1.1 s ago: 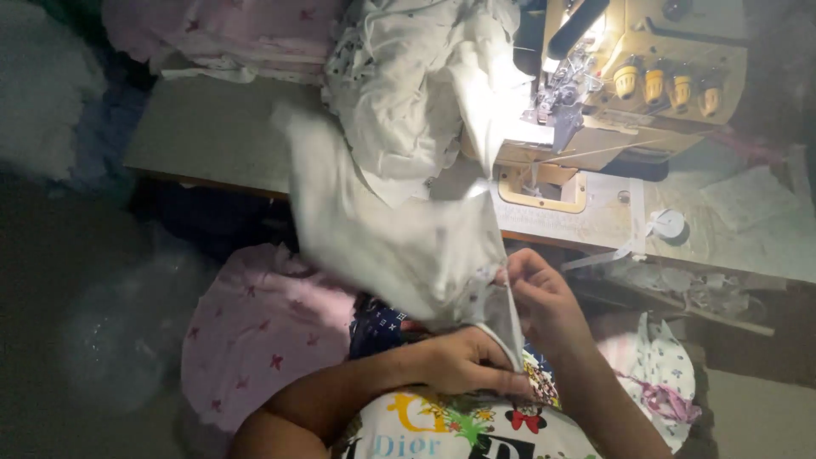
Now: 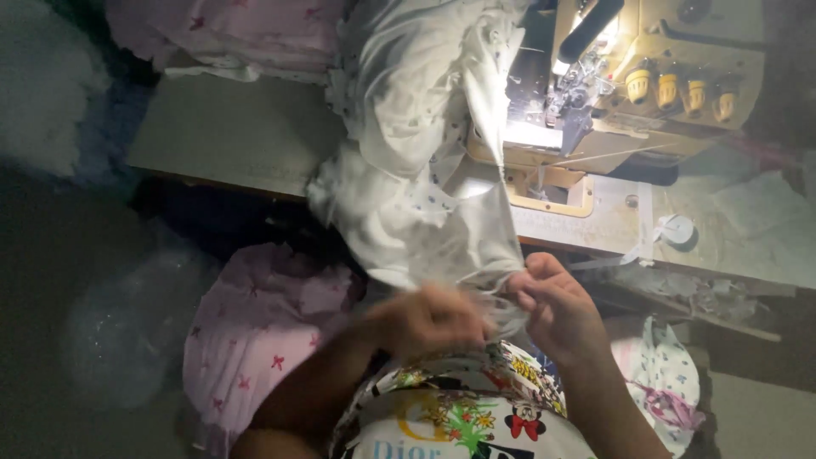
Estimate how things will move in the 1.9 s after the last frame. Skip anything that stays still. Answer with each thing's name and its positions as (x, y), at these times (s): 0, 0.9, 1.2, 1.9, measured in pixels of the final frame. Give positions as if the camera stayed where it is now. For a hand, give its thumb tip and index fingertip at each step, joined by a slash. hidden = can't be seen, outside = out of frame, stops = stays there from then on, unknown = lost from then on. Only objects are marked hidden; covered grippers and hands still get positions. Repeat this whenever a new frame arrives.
white fabric garment: (433, 229) (434, 229) (451, 259) (429, 236)
left hand: (478, 332)/(469, 335) (494, 387)/(478, 387) (481, 227)/(489, 230) (505, 453)/(495, 448)
right hand: (521, 286)/(529, 274) (523, 271)/(536, 271) (545, 333)/(548, 335) (505, 309)/(519, 314)

